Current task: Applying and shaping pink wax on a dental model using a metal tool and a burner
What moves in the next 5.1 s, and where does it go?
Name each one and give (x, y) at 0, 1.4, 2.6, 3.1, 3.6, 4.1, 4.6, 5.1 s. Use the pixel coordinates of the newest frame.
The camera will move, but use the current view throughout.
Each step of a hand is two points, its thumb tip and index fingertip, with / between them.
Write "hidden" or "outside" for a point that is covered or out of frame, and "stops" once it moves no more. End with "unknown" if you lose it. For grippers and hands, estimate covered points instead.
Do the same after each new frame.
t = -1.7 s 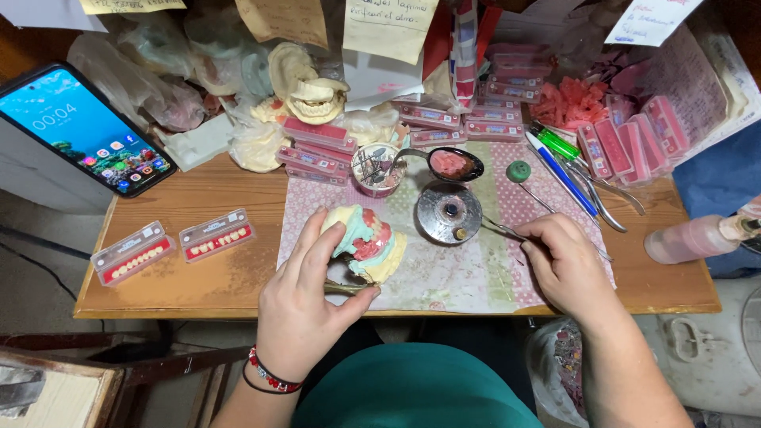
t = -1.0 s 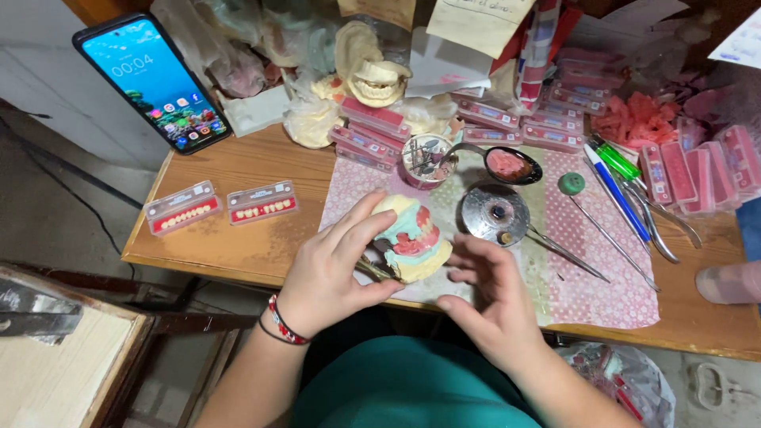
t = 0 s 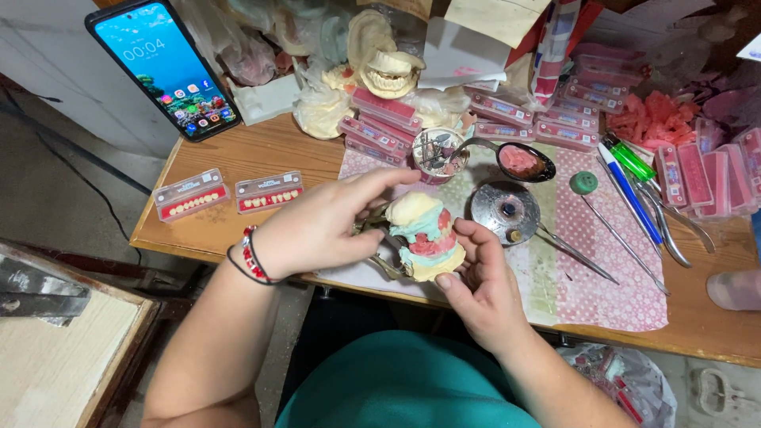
dental models with pink wax on a hinged metal articulator: (421, 238) (424, 241) (426, 241) (403, 225) (395, 228) (437, 289) (434, 301) (435, 303)
left hand: (372, 237)/(416, 177) (384, 232)/(427, 180) (392, 234)/(420, 186) (389, 196)/(370, 146) (381, 180)/(370, 145) (448, 232)/(452, 205) (460, 245)/(466, 216) (459, 247)/(467, 222)
right hand: (441, 279)/(457, 227) (445, 276)/(456, 224) (447, 277)/(456, 226) (430, 297)/(461, 229) (425, 323)/(463, 236) (578, 258)/(580, 261) (566, 241)/(571, 226) (566, 244)/(548, 229)

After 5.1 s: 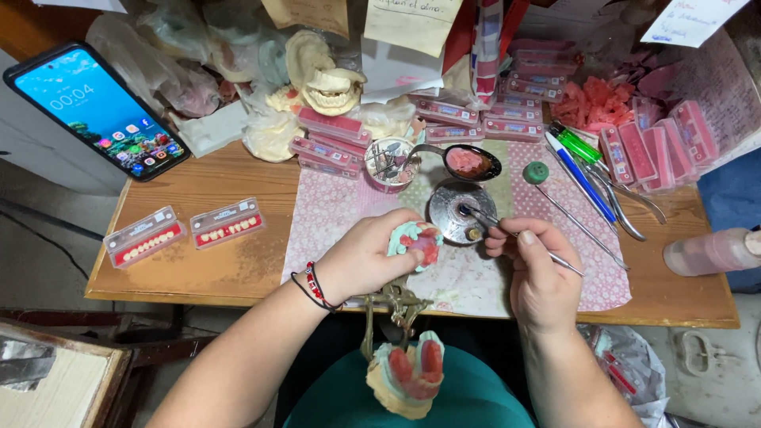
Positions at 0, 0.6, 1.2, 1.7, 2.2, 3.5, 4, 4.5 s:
metal wax spatula: (523, 240) (523, 240) (492, 273) (490, 286) (466, 277) (472, 278) (547, 254) (527, 238)
right hand: (523, 235)/(506, 222) (526, 236)/(509, 223) (486, 270)/(498, 268) (479, 283)/(494, 287) (460, 273)/(474, 281) (469, 275)/(484, 279) (539, 292)/(549, 216) (528, 239)/(521, 229)

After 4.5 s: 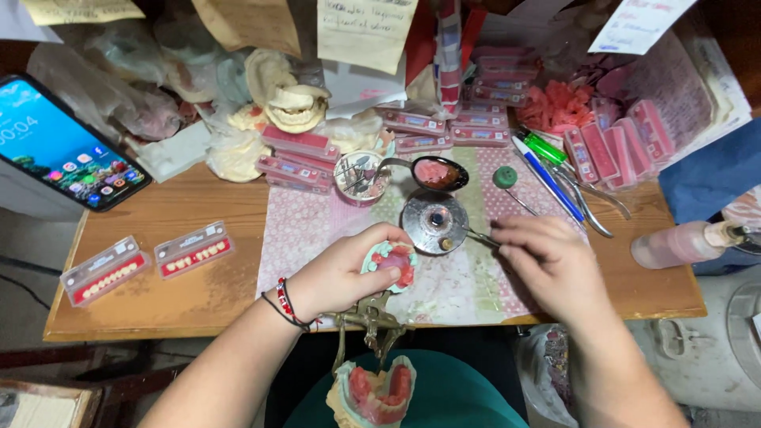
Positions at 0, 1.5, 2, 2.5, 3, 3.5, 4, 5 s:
pink plastic denture teeth case: hidden (496, 97) (496, 97) (490, 98) (538, 85) (505, 95) (511, 87) (507, 93)
right hand: (500, 246)/(493, 237) (511, 189)/(508, 175) (490, 142)/(495, 128) (489, 128)/(494, 111) (547, 94)/(555, 84) (511, 105)/(508, 105) (517, 100)/(515, 97) (516, 107)/(518, 100)

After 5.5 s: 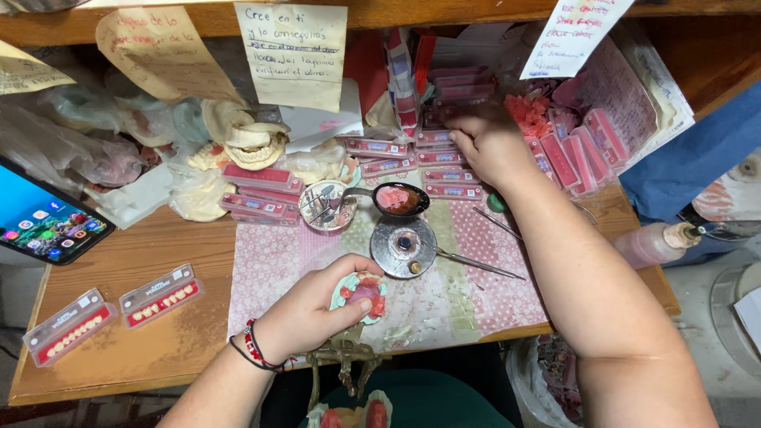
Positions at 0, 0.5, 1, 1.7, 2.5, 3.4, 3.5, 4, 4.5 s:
pink plastic denture teeth case: (464, 93) (464, 93) (464, 93) (464, 93) (464, 93) (477, 92) (481, 90) (475, 95) (470, 102)
right hand: (451, 134)/(448, 122) (455, 132)/(450, 115) (463, 138)/(451, 118) (478, 127)/(475, 113) (481, 132)/(478, 126) (483, 114)/(502, 117) (483, 111)/(502, 118) (479, 116)/(486, 121) (474, 111)/(507, 119)

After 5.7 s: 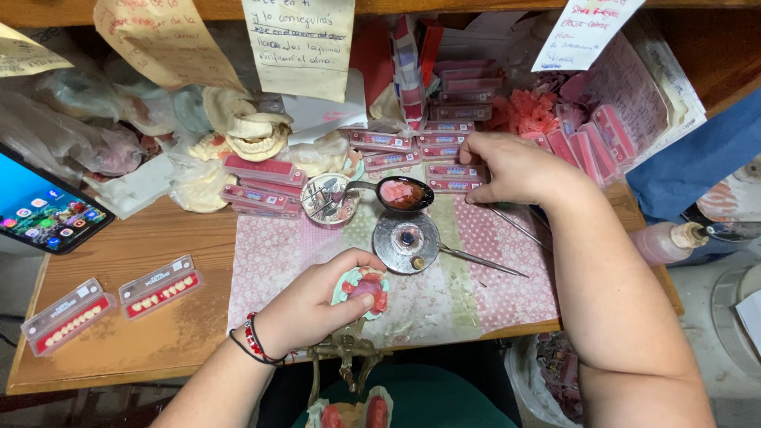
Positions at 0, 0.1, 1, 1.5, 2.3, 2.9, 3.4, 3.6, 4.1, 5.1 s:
dental models with pink wax on a hinged metal articulator: (351, 347) (350, 347) (351, 360) (348, 362) (348, 360) (351, 361) (349, 362) (348, 362) (350, 365) (355, 366)
metal wax spatula: (483, 262) (483, 262) (483, 262) (483, 262) (476, 256) (428, 306) (421, 310) (419, 311) (411, 316) (458, 181)
left hand: (371, 297)/(382, 271) (372, 296)/(381, 271) (366, 296)/(376, 266) (363, 299)/(374, 268) (368, 294)/(379, 259) (368, 299)/(380, 267) (358, 302)/(381, 267) (359, 302)/(381, 269) (358, 301)/(380, 270) (365, 298)/(367, 262)
right hand: (475, 199)/(466, 166) (475, 199)/(465, 166) (503, 203)/(503, 194) (490, 273)/(478, 247) (478, 259)/(455, 242) (413, 316)/(427, 315) (410, 318)/(422, 318) (408, 320)/(425, 319) (402, 322)/(418, 325) (411, 205)/(436, 195)

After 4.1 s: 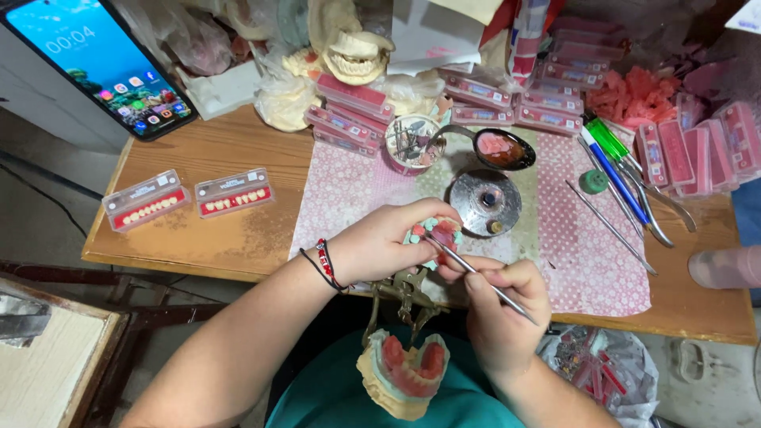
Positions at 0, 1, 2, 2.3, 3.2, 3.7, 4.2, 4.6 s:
dental models with pink wax on a hinged metal articulator: (409, 309) (411, 312) (408, 311) (409, 309) (408, 290) (385, 230) (355, 220) (350, 220)
metal wax spatula: (479, 278) (586, 144) (541, 229) (544, 236) (547, 235) (561, 250) (543, 241) (552, 242)
left hand: (429, 250)/(458, 225) (436, 250)/(443, 214) (441, 250)/(447, 223) (442, 249)/(450, 221) (427, 227)/(432, 199) (366, 172)/(357, 136) (331, 186)/(313, 148) (352, 213)/(303, 146)
right hand: (475, 280)/(492, 286) (525, 159)/(561, 152) (538, 225)/(530, 205) (543, 231)/(528, 212) (560, 245)/(555, 236) (467, 297)/(481, 258) (544, 249)/(549, 252) (565, 250)/(569, 251)

